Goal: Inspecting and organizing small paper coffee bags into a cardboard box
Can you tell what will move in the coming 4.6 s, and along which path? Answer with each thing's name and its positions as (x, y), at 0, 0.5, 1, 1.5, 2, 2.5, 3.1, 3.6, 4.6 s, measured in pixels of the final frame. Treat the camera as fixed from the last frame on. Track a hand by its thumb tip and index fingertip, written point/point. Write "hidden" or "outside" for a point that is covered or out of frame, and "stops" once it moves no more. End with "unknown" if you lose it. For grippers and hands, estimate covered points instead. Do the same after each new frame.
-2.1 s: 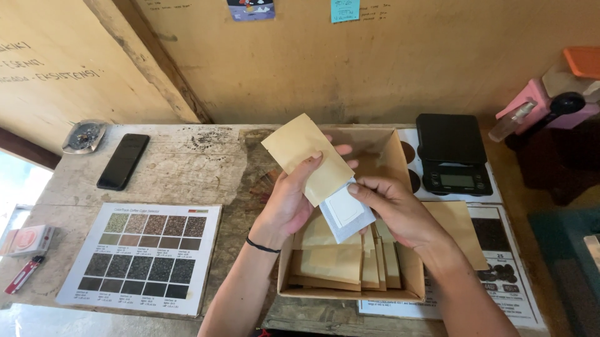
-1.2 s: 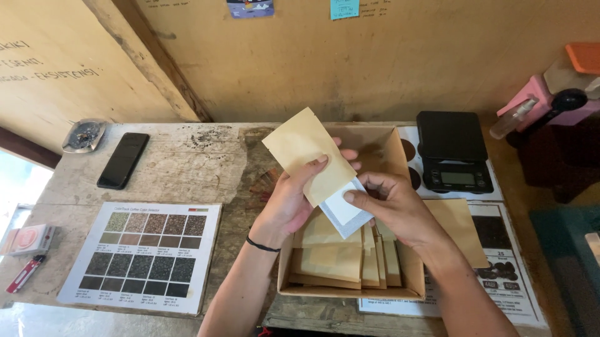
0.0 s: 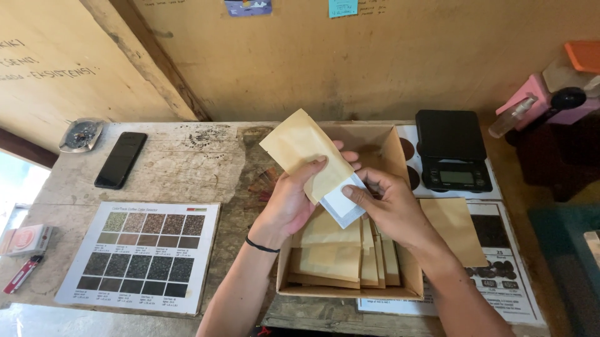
tan kraft paper pouch: (306, 155) (306, 156) (305, 153) (307, 151) (310, 153) (314, 156) (314, 153) (319, 141) (320, 147)
white drip coffee filter sachet: (343, 201) (344, 199) (343, 201) (344, 198) (348, 198) (352, 199) (353, 194) (361, 181) (364, 181)
left hand: (324, 161)/(341, 141) (324, 162)/(340, 143) (327, 162)/(344, 136) (319, 152)/(340, 132) (323, 153)/(344, 135) (332, 160)/(352, 138) (347, 172)/(359, 142) (343, 165)/(342, 155) (333, 159)/(332, 146)
right hand: (343, 187)/(342, 190) (342, 187)/(341, 185) (345, 189)/(341, 190) (342, 190)/(342, 187) (337, 199)/(341, 195) (340, 196)/(343, 193) (343, 197)/(347, 192) (357, 181)/(362, 170) (359, 174)/(371, 160)

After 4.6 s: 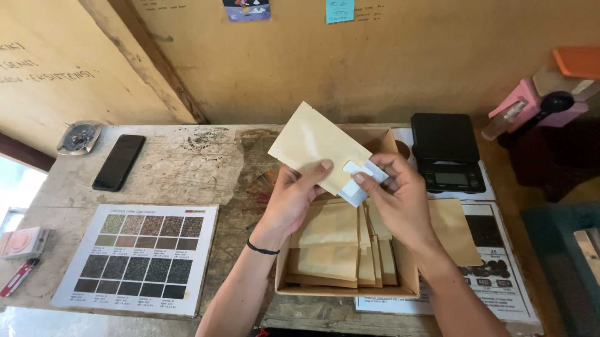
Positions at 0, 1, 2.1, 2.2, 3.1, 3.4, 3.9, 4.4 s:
tan kraft paper pouch: (319, 149) (311, 148) (308, 146) (308, 147) (309, 147) (310, 148) (355, 192) (350, 198)
white drip coffee filter sachet: (362, 182) (357, 183) (354, 180) (355, 180) (353, 177) (357, 176) (387, 157) (375, 165)
left hand: (331, 160)/(331, 148) (308, 144)/(319, 141) (315, 147)/(316, 139) (316, 147)/(316, 139) (341, 167)/(335, 141) (351, 175)/(344, 149) (337, 165)/(335, 151) (336, 167)/(337, 166)
right hand: (357, 175)/(368, 162) (356, 178)/(354, 172) (349, 182)/(353, 176) (353, 181)/(354, 177) (355, 177)/(356, 175) (356, 179)/(360, 175) (388, 161)/(395, 151) (376, 168)/(380, 160)

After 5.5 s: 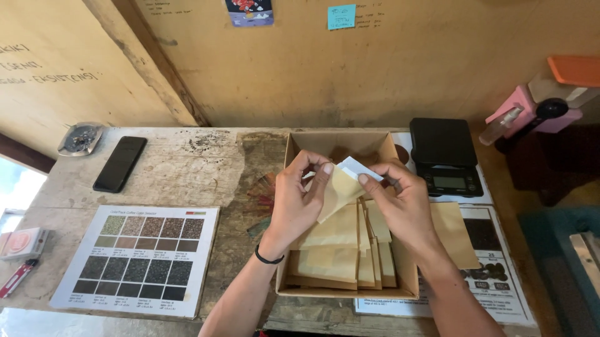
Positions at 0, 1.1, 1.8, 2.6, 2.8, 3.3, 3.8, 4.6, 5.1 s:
tan kraft paper pouch: (337, 191) (338, 185) (338, 190) (339, 187) (339, 187) (340, 189) (357, 152) (346, 154) (346, 156)
white drip coffee filter sachet: (357, 169) (347, 166) (344, 174) hidden hidden hidden hidden hidden hidden
left hand: (327, 165)/(329, 167) (323, 162)/(326, 164) (330, 168)/(334, 168) (331, 168)/(333, 168) (326, 166)/(330, 168) (333, 166)/(333, 164) (348, 174)/(335, 160) (352, 180)/(346, 173) (354, 182)/(346, 172)
right hand: (358, 178)/(362, 177) (368, 178)/(364, 170) (352, 184)/(349, 178) (346, 193)/(348, 180) (344, 196)/(352, 188) (345, 196)/(348, 192) (372, 170)/(382, 168) (358, 180)/(364, 170) (360, 185)/(362, 169)

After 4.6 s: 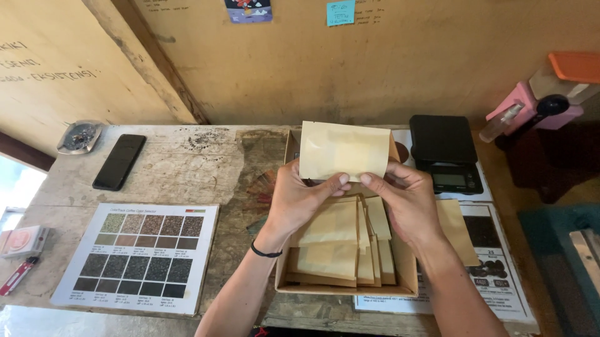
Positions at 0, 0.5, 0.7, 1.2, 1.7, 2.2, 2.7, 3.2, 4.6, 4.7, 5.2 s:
tan kraft paper pouch: (344, 152) (344, 154) (346, 153) (346, 167) (346, 167) (341, 171) (349, 162) (355, 161) (356, 155) (355, 156) (356, 163)
left hand: (351, 178)/(344, 170) (352, 179)/(344, 169) (354, 180)/(347, 166) (355, 177)/(345, 160) (332, 166)/(331, 168) (335, 168)/(331, 172) (345, 175)/(323, 138) (345, 179)/(335, 163) (342, 175)/(337, 179) (336, 169)/(334, 176) (339, 170)/(339, 172)
right hand: (357, 178)/(362, 167) (358, 183)/(361, 166) (364, 175)/(368, 163) (361, 181)/(378, 160) (361, 178)/(370, 162) (349, 187)/(352, 176) (362, 181)/(389, 153) (362, 169)/(365, 168) (357, 171)/(355, 170) (356, 171)/(356, 172) (354, 176)/(357, 179)

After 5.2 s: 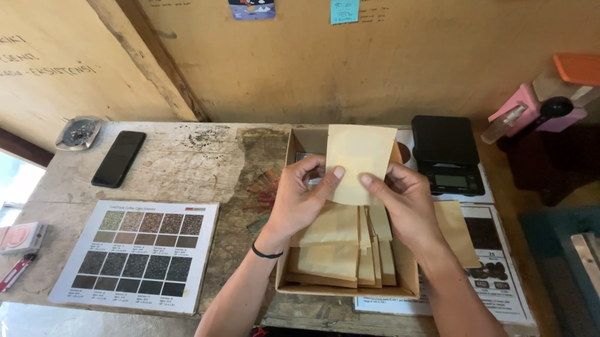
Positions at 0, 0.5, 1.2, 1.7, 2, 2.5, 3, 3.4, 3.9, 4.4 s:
tan kraft paper pouch: (359, 164) (357, 167) (369, 170) (364, 174) (361, 169) (356, 163) (349, 168) (346, 163) (357, 172) (354, 167)
left hand: (342, 171)/(342, 172) (342, 169)/(346, 170) (351, 183)/(350, 178) (344, 173)/(345, 179) (359, 181)/(357, 176) (350, 174)/(347, 164) (345, 175)/(343, 171) (338, 175)/(332, 175) (347, 181)/(338, 180) (339, 176)/(334, 173)
right hand: (357, 177)/(360, 180) (352, 189)/(364, 191) (360, 180)/(367, 170) (362, 176)/(363, 171) (366, 175)/(367, 172) (352, 191)/(361, 170) (360, 180)/(362, 178) (356, 186)/(368, 147) (357, 176)/(363, 180) (352, 181)/(357, 185)

